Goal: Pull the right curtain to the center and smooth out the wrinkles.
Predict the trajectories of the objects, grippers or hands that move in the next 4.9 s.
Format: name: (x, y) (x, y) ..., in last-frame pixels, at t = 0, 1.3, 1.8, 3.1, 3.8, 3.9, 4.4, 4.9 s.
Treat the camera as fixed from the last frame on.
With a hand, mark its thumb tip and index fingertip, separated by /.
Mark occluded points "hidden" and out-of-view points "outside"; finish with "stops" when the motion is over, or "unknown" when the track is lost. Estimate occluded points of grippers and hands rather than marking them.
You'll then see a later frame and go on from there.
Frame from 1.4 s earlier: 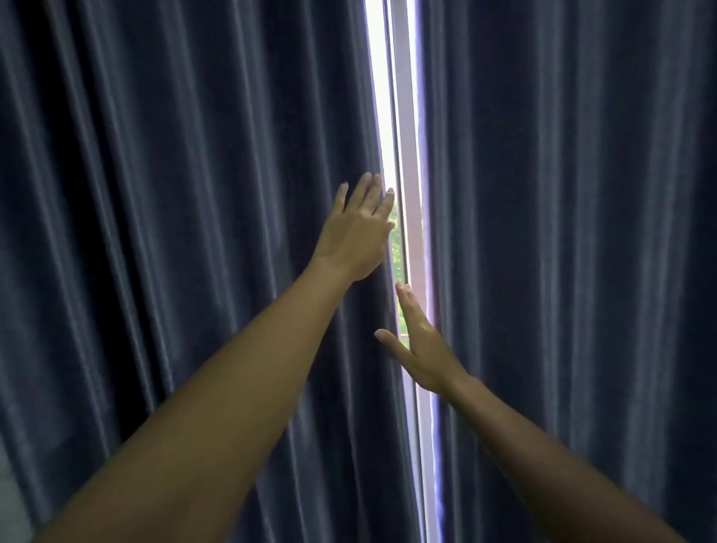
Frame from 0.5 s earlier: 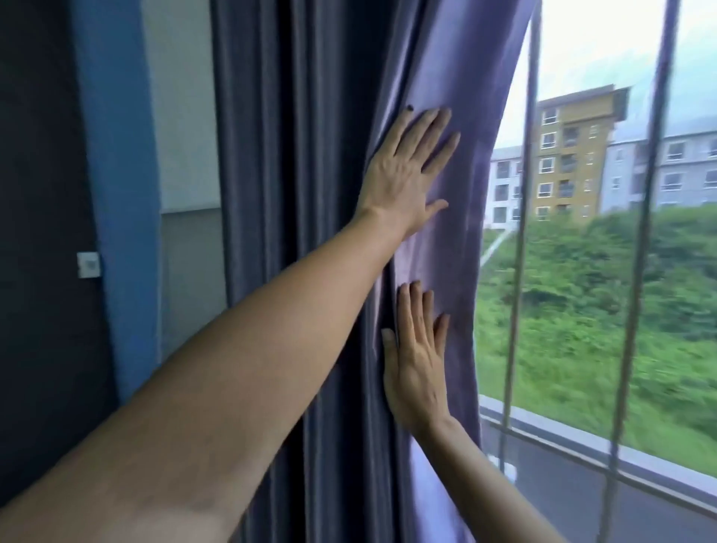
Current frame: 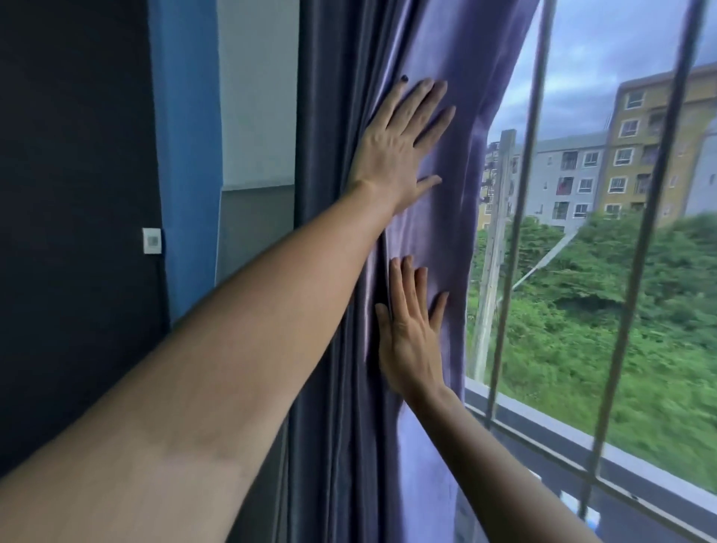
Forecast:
purple satin curtain panel: (387, 263) (330, 266) (349, 256) hidden hidden hidden hidden hidden
left hand: (447, 176)/(457, 100) (338, 203)/(338, 159) (440, 152)/(431, 149) unknown
right hand: (383, 301)/(400, 260) (306, 278)/(313, 249) (432, 316)/(434, 310) unknown

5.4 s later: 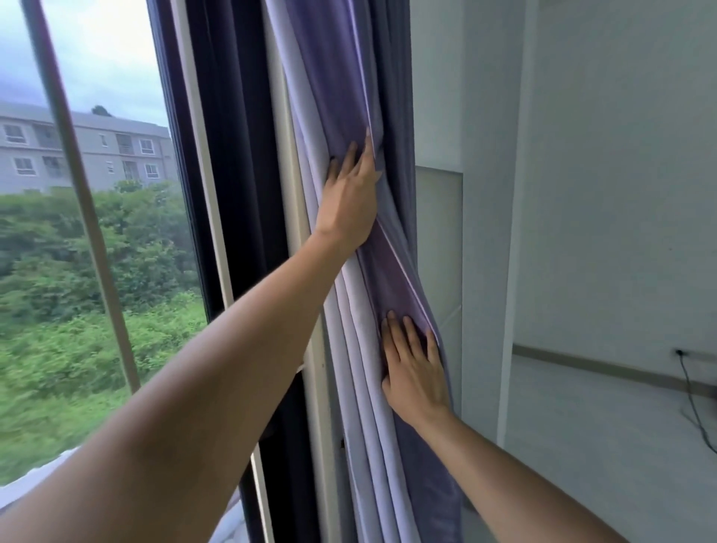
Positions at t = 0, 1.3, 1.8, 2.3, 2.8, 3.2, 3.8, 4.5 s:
purple satin curtain panel: (375, 269) (323, 435) (355, 379) (372, 432) (321, 377) (318, 411) (339, 382) (333, 387)
left hand: (358, 181)/(363, 138) outside/(53, 481) (270, 456)/(192, 389) outside/(221, 498) outside outside (271, 538)/(219, 484) (220, 500)/(229, 471)
right hand: (394, 378)/(391, 328) outside/(407, 517) (505, 516)/(488, 453) (431, 500)/(419, 424) (287, 478)/(294, 444) outside outside (315, 394)/(316, 373)

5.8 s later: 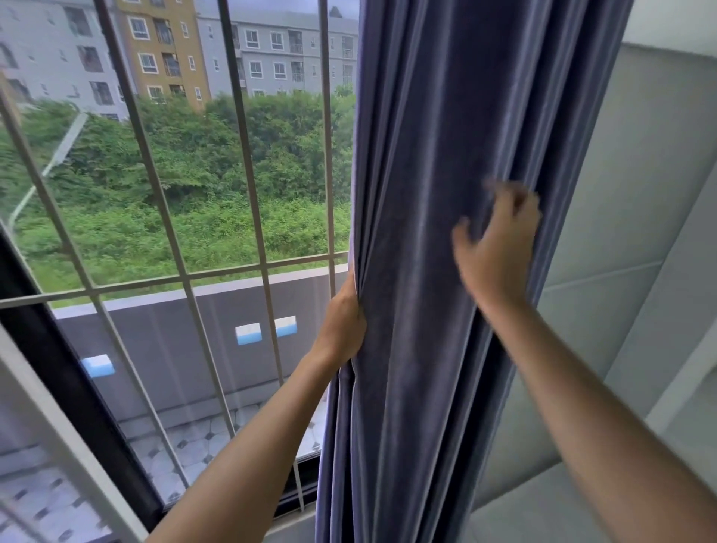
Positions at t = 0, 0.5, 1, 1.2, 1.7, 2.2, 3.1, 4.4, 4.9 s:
purple satin curtain panel: (448, 263) (453, 262) (451, 269) (454, 271) (457, 266) (456, 259) (447, 266) (415, 259) (417, 267)
left hand: (349, 297)/(360, 271) (363, 293)/(369, 264) (388, 284)/(380, 261) (402, 284)/(385, 267) (388, 288)/(385, 260) (383, 293)/(381, 261) (410, 283)/(394, 263) (392, 290)/(393, 261) (418, 292)/(404, 270)
right hand: (467, 219)/(488, 186) (443, 326)/(444, 284) (408, 380)/(405, 334) (402, 378)/(398, 333) (390, 378)/(375, 339) (507, 241)/(540, 211) (403, 379)/(400, 342) (428, 357)/(417, 354) (420, 400)/(415, 394)

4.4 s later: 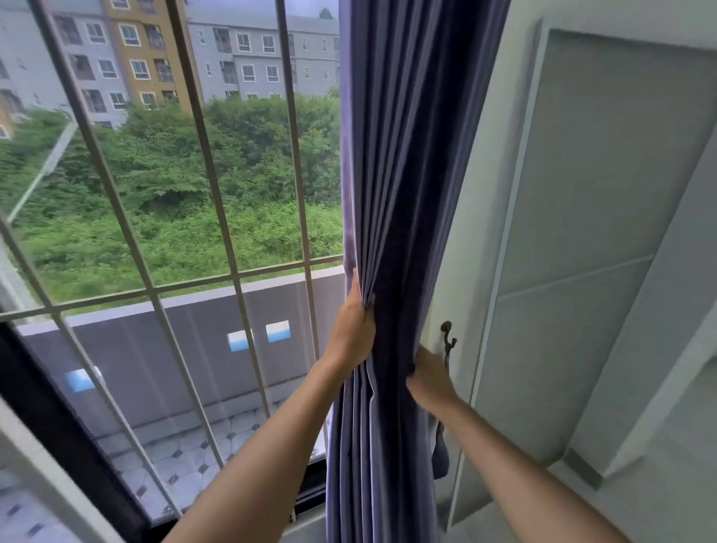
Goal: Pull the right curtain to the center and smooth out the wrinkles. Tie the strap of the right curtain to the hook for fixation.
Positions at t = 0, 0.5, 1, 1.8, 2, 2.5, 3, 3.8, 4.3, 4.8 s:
purple satin curtain panel: (392, 263) (395, 271) (395, 275) (405, 289) (413, 288) (422, 308) (433, 312) (437, 319) (427, 313) (421, 316)
left hand: (368, 296)/(369, 266) (394, 298)/(381, 275) (419, 306)/(392, 280) (409, 328)/(407, 304) (412, 328)/(419, 304) (452, 335)/(431, 318) (454, 374)/(408, 337) (445, 356)/(424, 371) (442, 375)/(428, 379) (448, 374)/(426, 376)
right hand: (409, 364)/(398, 360) (402, 408)/(397, 402) (385, 408)/(384, 405) (388, 351)/(402, 331) (396, 361)/(412, 340) (428, 395)/(425, 374) (445, 401)/(438, 401) (429, 399)/(475, 371) (430, 394)/(434, 390) (445, 392)/(440, 395)

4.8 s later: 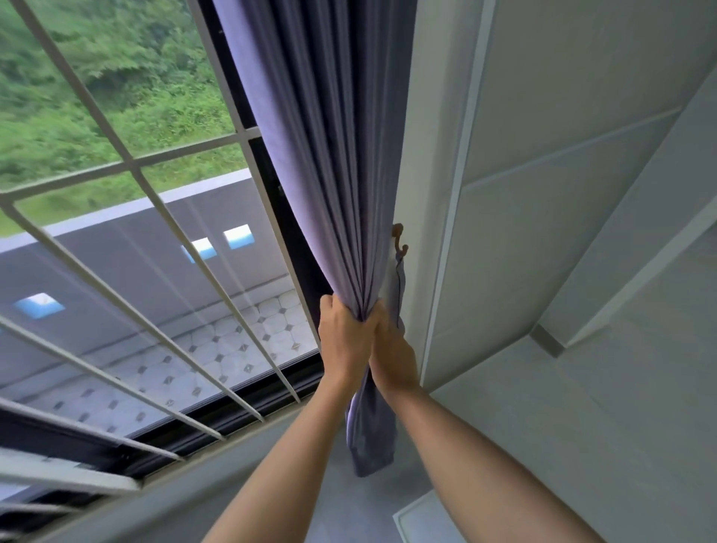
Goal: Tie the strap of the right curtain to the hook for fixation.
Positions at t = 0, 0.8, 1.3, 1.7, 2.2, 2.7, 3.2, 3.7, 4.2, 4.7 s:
purple satin curtain panel: (350, 224) (341, 201) (349, 208) (356, 201) (362, 203) (354, 211) (345, 218) (368, 220) (357, 225) (373, 230)
purple fabric tieback strap: (398, 308) (399, 303) (410, 296) (408, 321) (377, 317) (377, 298) (367, 305) (360, 324) (349, 321) (364, 313)
left hand: (381, 299)/(356, 302) (355, 280)/(347, 289) (360, 280)/(353, 289) (365, 283)/(356, 289) (368, 286)/(355, 293) (361, 287)/(346, 294) (365, 286)/(341, 296) (375, 290)/(357, 290) (358, 287)/(353, 293) (356, 333)/(352, 321)
right hand: (379, 318)/(379, 318) (398, 307)/(394, 298) (400, 296)/(406, 283) (394, 324)/(402, 322) (351, 336)/(351, 334) (357, 313)/(359, 306) (351, 303)/(354, 303) (373, 300)/(371, 303) (359, 301)/(366, 298) (371, 299)/(378, 304)

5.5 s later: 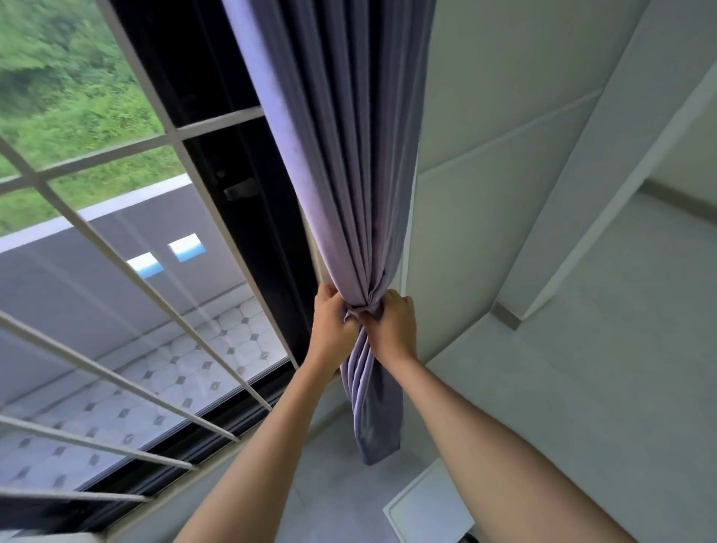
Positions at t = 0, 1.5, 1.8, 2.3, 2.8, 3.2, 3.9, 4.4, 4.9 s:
purple satin curtain panel: (358, 224) (329, 226) (332, 215) (328, 214) (310, 217) (320, 221) (320, 234) (311, 233) (312, 233)
purple fabric tieback strap: (358, 313) (344, 301) (343, 304) (347, 296) (365, 286) (363, 301) (336, 321) (326, 315) (328, 313)
left hand: (353, 313)/(364, 310) (350, 303)/(338, 306) (347, 306)/(339, 304) (346, 308)/(337, 309) (335, 309)/(327, 309) (341, 310)/(334, 306) (333, 327)/(314, 314) (305, 326)/(306, 306) (300, 328)/(307, 311)
right hand: (357, 306)/(369, 311) (372, 286)/(357, 285) (339, 283)/(338, 283) (354, 260)/(360, 266) (390, 304)/(397, 314) (395, 332)/(375, 310) (331, 378)/(331, 339) (311, 328)/(332, 284) (323, 320)/(336, 295)

